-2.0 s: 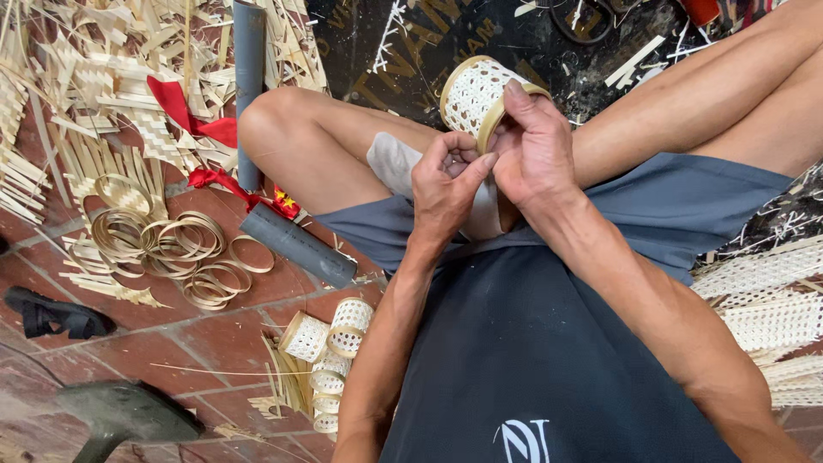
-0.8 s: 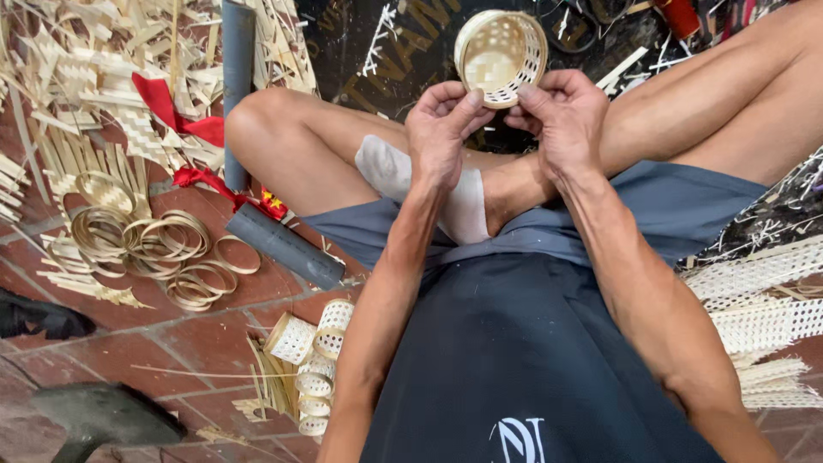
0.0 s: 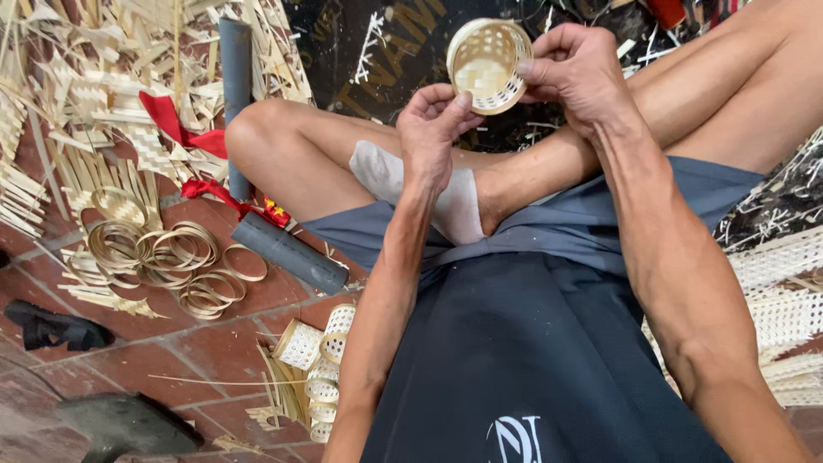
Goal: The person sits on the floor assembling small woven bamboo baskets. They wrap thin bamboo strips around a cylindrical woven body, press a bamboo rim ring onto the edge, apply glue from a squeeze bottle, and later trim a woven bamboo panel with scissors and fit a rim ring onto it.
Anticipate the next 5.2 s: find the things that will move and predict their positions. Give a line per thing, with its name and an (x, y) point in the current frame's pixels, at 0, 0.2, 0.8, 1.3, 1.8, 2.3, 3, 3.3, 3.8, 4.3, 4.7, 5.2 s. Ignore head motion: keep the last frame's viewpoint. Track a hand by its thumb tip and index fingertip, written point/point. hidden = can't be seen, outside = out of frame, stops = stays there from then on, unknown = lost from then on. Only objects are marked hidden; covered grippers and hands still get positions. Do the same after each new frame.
small woven bamboo basket: (489, 66) (490, 65) (491, 76) (494, 84) (480, 117) (473, 205) (485, 235) (491, 254) (461, 206) (406, 182) (430, 169) (468, 164)
glue bottle with red cap: hidden hidden hidden hidden hidden hidden hidden hidden hidden outside outside (748, 87)
left hand: (463, 95)/(457, 91) (464, 95)/(458, 90) (460, 91)/(454, 86) (466, 74)/(461, 74) (437, 90)/(438, 85) (426, 185)/(430, 151) (443, 212)/(458, 182) (458, 308)/(420, 183) (455, 298)/(433, 155) (428, 265)/(391, 148) (445, 247)/(372, 110) (475, 245)/(411, 105)
right hand: (520, 62)/(529, 57) (522, 59)/(532, 54) (507, 62)/(518, 50) (503, 56)/(519, 53) (496, 56)/(504, 63) (479, 154)/(477, 157) (490, 193)/(476, 184) (529, 214)/(527, 193) (619, 80)/(598, 77) outside outside (684, 116)/(700, 54)

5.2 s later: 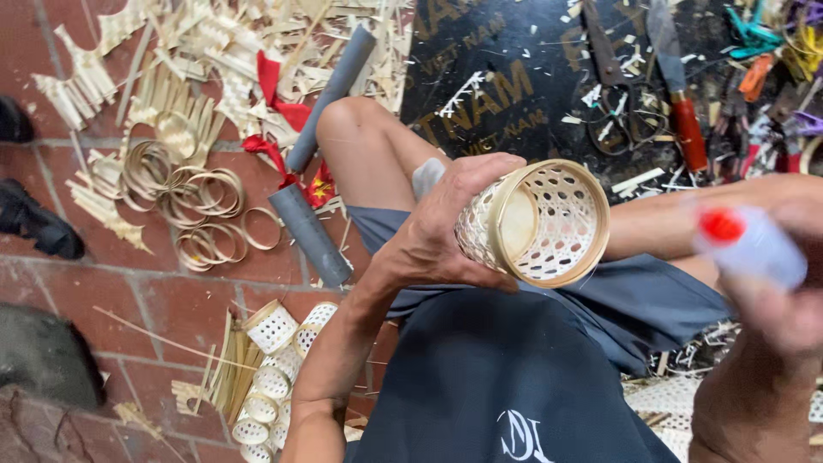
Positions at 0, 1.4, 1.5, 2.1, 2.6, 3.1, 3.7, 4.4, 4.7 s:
small woven bamboo basket: (534, 224) (555, 249) (553, 259) (546, 278) (524, 246) (508, 233) (512, 234) (528, 221) (532, 218)
glue bottle with red cap: (750, 244) (656, 310) (684, 304) (687, 270) (740, 296) (705, 315) (709, 312) (661, 344) (666, 333)
left hand: (510, 290)/(513, 165) (530, 320)/(535, 192) (525, 329)/(533, 198) (511, 346)/(528, 215) (521, 285)/(484, 193) (514, 257)/(456, 182) (520, 242)/(460, 186) (535, 266)/(477, 175) (537, 281)/(486, 172)
right hand: (702, 248)/(724, 210) (630, 313)/(666, 257) (640, 303)/(654, 245) (664, 294)/(698, 237) (706, 307)/(678, 267) (686, 336)/(725, 279) (684, 334)/(709, 277) (631, 364)/(665, 304) (639, 343)/(674, 298)

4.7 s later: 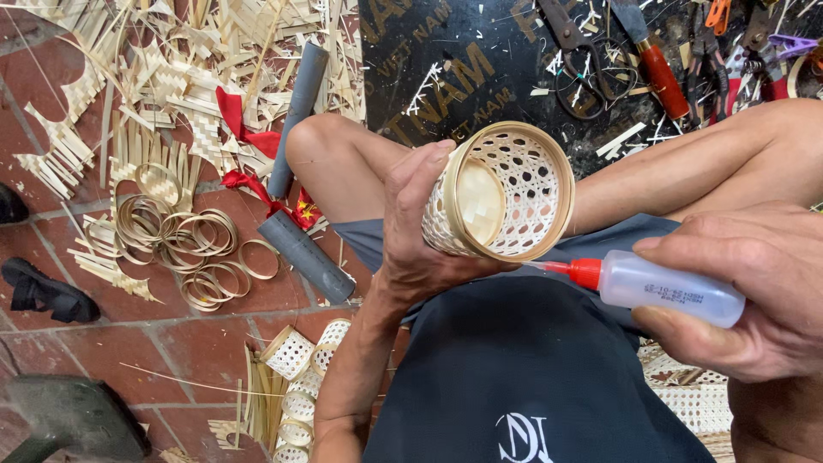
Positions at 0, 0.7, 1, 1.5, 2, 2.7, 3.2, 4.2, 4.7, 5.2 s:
small woven bamboo basket: (500, 193) (523, 241) (527, 284) (531, 288) (531, 297) (501, 292) (485, 268) (499, 139) (480, 143) (473, 145)
glue bottle with red cap: (658, 286) (631, 262) (548, 245) (550, 257) (522, 273) (482, 296) (502, 260) (538, 192) (599, 142) (572, 135)
left hand: (521, 256)/(440, 155) (507, 298)/(484, 177) (505, 347)/(503, 207) (515, 339)/(502, 218) (511, 335)/(495, 234) (508, 267)/(467, 233) (502, 248)/(487, 192) (417, 171)/(522, 152) (406, 169)/(506, 131) (402, 178)/(491, 125)
right hand: (631, 301)/(657, 247) (619, 273)/(596, 232) (610, 263)/(578, 224) (611, 265)/(598, 235) (586, 364)/(551, 280) (555, 376)/(548, 304) (544, 323)/(533, 272) (539, 214)/(545, 151) (577, 182)/(596, 133) (566, 162)/(601, 110)

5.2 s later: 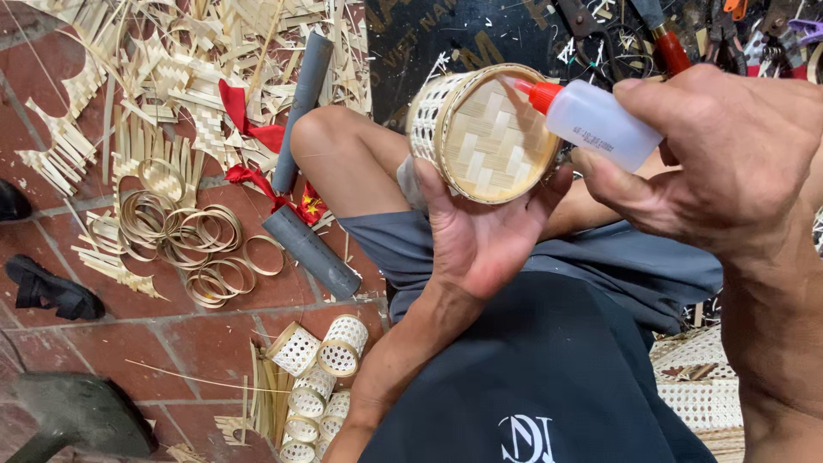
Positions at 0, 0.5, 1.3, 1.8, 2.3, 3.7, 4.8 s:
small woven bamboo basket: (486, 134) (439, 132) (474, 66) (481, 76) (486, 70) (228, 321) hidden
glue bottle with red cap: (594, 121) (615, 178) outside hidden hidden hidden hidden
left hand: (412, 169)/(504, 114) (404, 215)/(455, 116) (492, 117)/(450, 38) (463, 110)/(446, 46) (449, 86)/(448, 83) (227, 337)/(222, 335) (333, 176)/(328, 150)
right hand: (587, 150)/(627, 93) (607, 204)/(621, 153) outside unknown

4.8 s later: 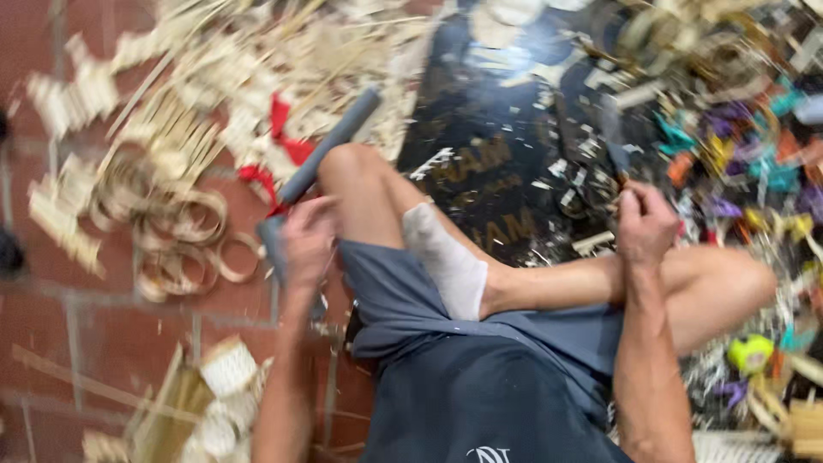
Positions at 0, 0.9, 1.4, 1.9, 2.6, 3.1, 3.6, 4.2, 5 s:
black metal scissors: (581, 161) (581, 161) (581, 161) (581, 161) (581, 161) (581, 161) (581, 161) (535, 222) (555, 223)
woven bamboo panel: hidden outside outside outside outside (640, 304) (413, 168) (420, 137) (435, 184)
left hand: (328, 224)/(333, 201) (433, 201)/(435, 197) (421, 200)/(423, 191) (411, 196)/(413, 191) (410, 197)/(413, 193) (492, 244)/(502, 202) (453, 179)/(471, 177) (474, 147)/(490, 132) (499, 195)/(516, 185)
right hand: (629, 187)/(628, 180) outside outside outside outside (575, 360)/(595, 320) (570, 198)/(589, 169) (512, 253)/(523, 210) (524, 246)/(528, 234)

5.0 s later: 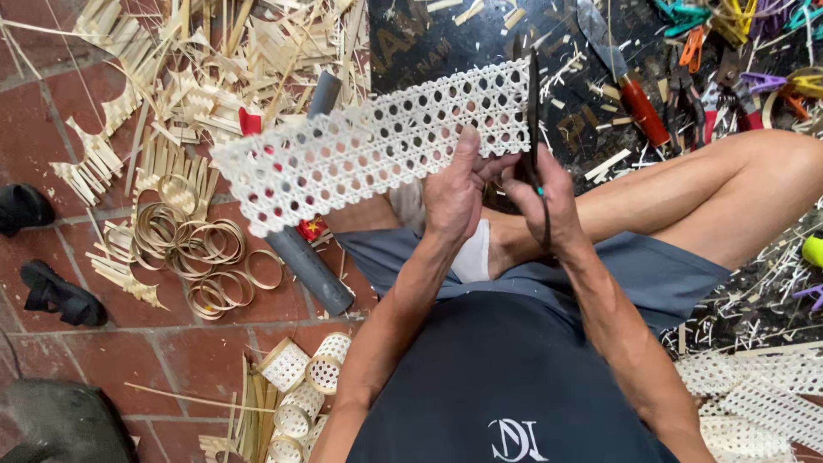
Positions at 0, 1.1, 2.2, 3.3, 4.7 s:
black metal scissors: (535, 148) (566, 77) (553, 98) stops
woven bamboo panel: (379, 144) (349, 145) (454, 210) (465, 232) (427, 224)
left hand: (467, 135)/(486, 118) (436, 147)/(437, 126) (371, 132)/(430, 117) (428, 251)/(467, 237) (452, 238)/(419, 174)
right hand: (510, 182)/(513, 168) (586, 108)/(600, 80) (522, 311)/(503, 309) (508, 209)/(491, 221) (445, 249)/(438, 204)

